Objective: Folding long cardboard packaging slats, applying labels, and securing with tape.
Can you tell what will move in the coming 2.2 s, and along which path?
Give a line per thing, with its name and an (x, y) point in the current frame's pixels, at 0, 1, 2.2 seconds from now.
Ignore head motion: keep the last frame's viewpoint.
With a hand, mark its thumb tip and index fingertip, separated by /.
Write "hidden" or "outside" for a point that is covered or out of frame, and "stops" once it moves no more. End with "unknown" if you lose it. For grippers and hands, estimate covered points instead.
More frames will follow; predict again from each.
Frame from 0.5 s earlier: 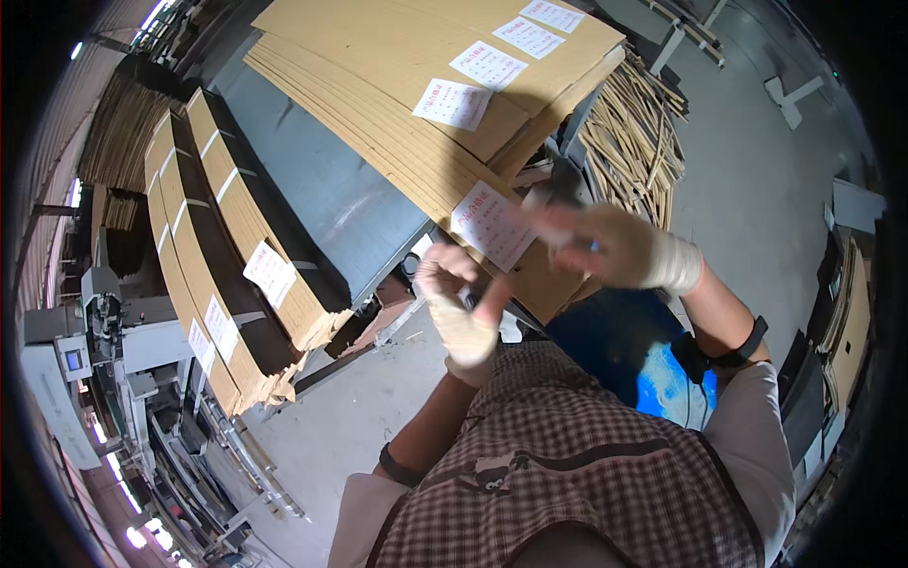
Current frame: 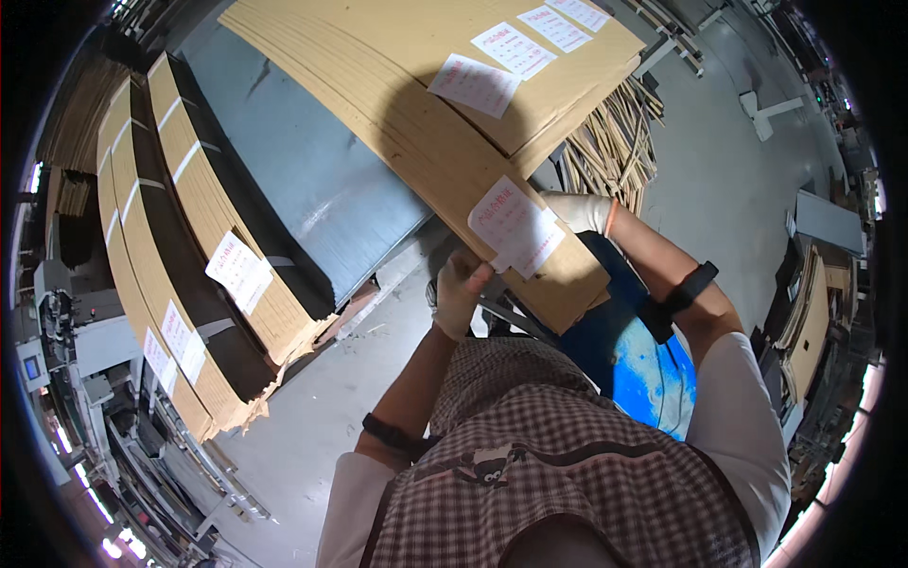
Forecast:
stack of long folded cardboard slats with a label: (433, 163) (439, 166) (485, 213)
left hand: (490, 267)/(487, 252) (554, 240)/(526, 209) (489, 208)/(464, 227)
right hand: (529, 223)/(523, 223) (557, 200)/(556, 204) (503, 225)/(555, 225)

